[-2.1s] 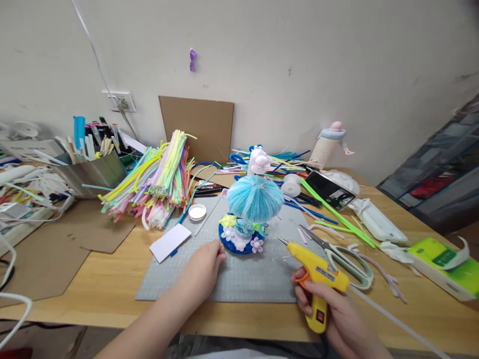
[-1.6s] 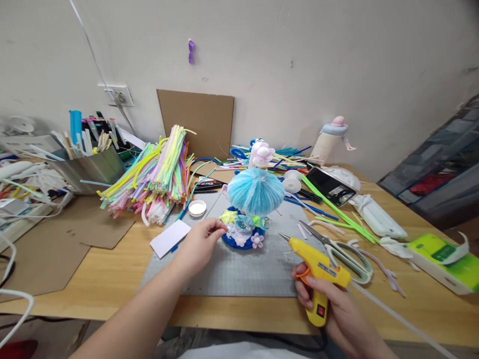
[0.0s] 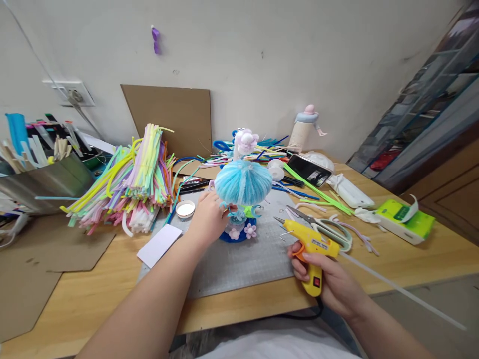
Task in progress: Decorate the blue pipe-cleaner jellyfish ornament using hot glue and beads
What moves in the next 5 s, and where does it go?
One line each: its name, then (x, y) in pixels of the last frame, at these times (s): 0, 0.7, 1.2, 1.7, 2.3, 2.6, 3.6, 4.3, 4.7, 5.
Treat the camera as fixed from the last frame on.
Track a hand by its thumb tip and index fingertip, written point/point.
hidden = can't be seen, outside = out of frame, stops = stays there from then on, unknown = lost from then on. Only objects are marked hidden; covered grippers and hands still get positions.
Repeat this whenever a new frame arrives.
yellow hot glue gun: (313, 245) (313, 244) (315, 244) (311, 260) (296, 272) (297, 273) (296, 272) (294, 264) (292, 253) (284, 246)
left hand: (226, 211)/(235, 211) (228, 209)/(234, 209) (224, 206)/(229, 204) (238, 234)/(237, 238) (239, 254)/(234, 256) (238, 254)/(235, 257) (239, 255)/(236, 258) (240, 256)/(236, 260) (230, 249)/(227, 253) (229, 251)/(225, 255)
right hand: (301, 253)/(296, 251) (302, 253)/(296, 250) (303, 254)/(297, 251) (300, 266)/(291, 266) (286, 269)/(283, 291) (285, 270)/(285, 293) (285, 269)/(280, 287) (290, 261)/(280, 281) (289, 258)/(281, 273) (281, 247)/(293, 266)

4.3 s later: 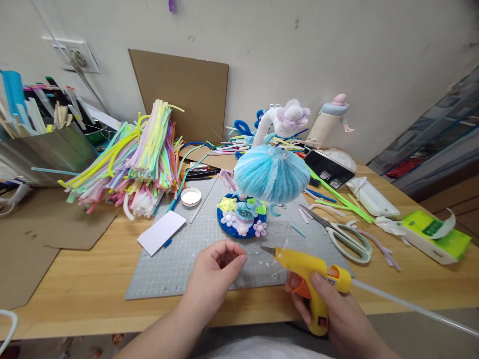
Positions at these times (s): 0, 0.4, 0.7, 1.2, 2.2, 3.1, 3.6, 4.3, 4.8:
yellow hot glue gun: (311, 272) (309, 259) (297, 249) (284, 253) stops
small pearl bead: (247, 254) (237, 246) (237, 248) (271, 259) (286, 250) hidden hidden hidden hidden
left hand: (250, 256)/(244, 259) (240, 248)/(234, 251) (240, 251)/(233, 253) (277, 266)/(265, 263) (266, 283)/(272, 269) (233, 211)/(233, 202) stops
right hand: (308, 270)/(292, 288) (305, 265)/(295, 280) (294, 250)/(305, 272) (280, 277)/(276, 269) (290, 251)/(289, 257) unknown

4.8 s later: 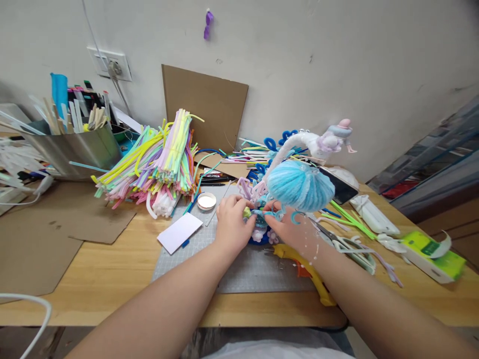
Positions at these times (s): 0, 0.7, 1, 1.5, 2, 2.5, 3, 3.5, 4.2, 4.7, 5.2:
left hand: (254, 216)/(254, 209) (253, 215)/(253, 209) (251, 215)/(253, 209) (244, 213)/(257, 212) (244, 216)/(251, 209) (254, 211)/(254, 211) (245, 204)/(243, 205) (253, 214)/(253, 211) (252, 205)/(251, 208) (239, 200)/(238, 203) (181, 177)/(175, 182)
right hand: (273, 215)/(266, 219) (274, 213)/(266, 216) (277, 214)/(267, 217) (272, 212)/(267, 217) (276, 213)/(268, 219) (272, 211)/(267, 218) (272, 210)/(267, 217) (273, 211)/(269, 220) (272, 211)/(269, 221) (271, 216)/(267, 222) (297, 226)/(293, 226)

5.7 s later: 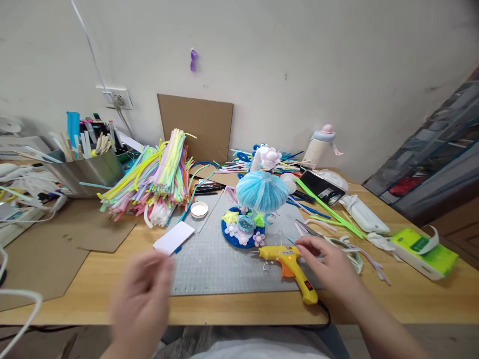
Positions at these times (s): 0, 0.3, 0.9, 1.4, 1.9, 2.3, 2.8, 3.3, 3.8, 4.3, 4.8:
right hand: (299, 246)/(296, 247) (295, 249)/(290, 249) (297, 252)/(292, 255) (299, 254)/(293, 255) (300, 255)/(293, 256) (299, 255)/(293, 256) (264, 233)/(257, 227) (242, 224)/(239, 224) (252, 230)/(252, 233) (283, 240)/(286, 254) (272, 309)/(260, 300)

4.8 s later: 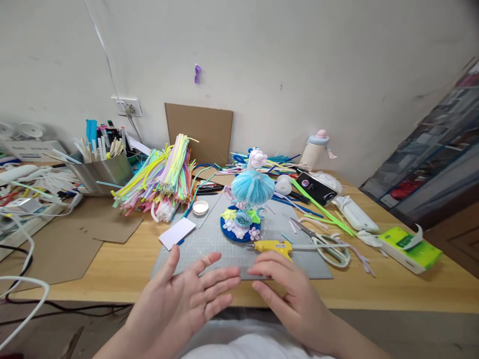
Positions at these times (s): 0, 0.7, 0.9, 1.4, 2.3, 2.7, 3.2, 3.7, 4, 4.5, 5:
yellow hot glue gun: (281, 249) (281, 249) (281, 249) (281, 249) (310, 240) (315, 231) (298, 229) (288, 229) (282, 229) (278, 230) (278, 230)
left hand: (186, 247)/(222, 256) (206, 254)/(249, 265) (214, 266)/(241, 271) (211, 255)/(201, 269) (232, 230)/(232, 229) (245, 220)/(247, 218) (248, 217)/(248, 215) stops
right hand: (258, 283)/(249, 275) (260, 283)/(260, 295) (280, 270)/(278, 283) (305, 255)/(313, 272) (313, 258)/(312, 267) (302, 238)/(296, 240) (287, 232)/(281, 237) (281, 227)/(275, 240) stops

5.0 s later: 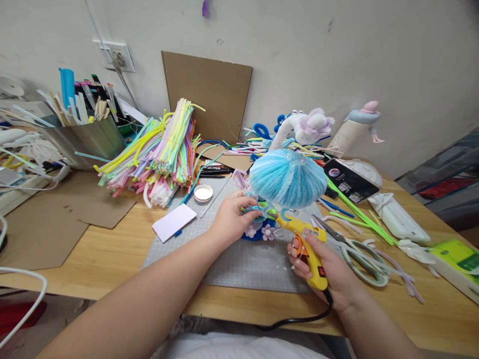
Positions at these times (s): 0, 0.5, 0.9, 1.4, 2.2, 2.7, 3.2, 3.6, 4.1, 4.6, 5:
yellow hot glue gun: (304, 235) (305, 236) (304, 236) (305, 235) (304, 235) (305, 237) (314, 246) (311, 252) (305, 254) (306, 265) (305, 268)
right hand: (301, 232)/(295, 247) (301, 232)/(295, 248) (302, 232)/(296, 248) (301, 232)/(295, 247) (301, 232)/(294, 246) (301, 234)/(294, 249) (306, 243)/(296, 257) (306, 251)/(322, 282) (302, 271)/(317, 279) (310, 278)/(322, 287) (277, 216)/(275, 218)

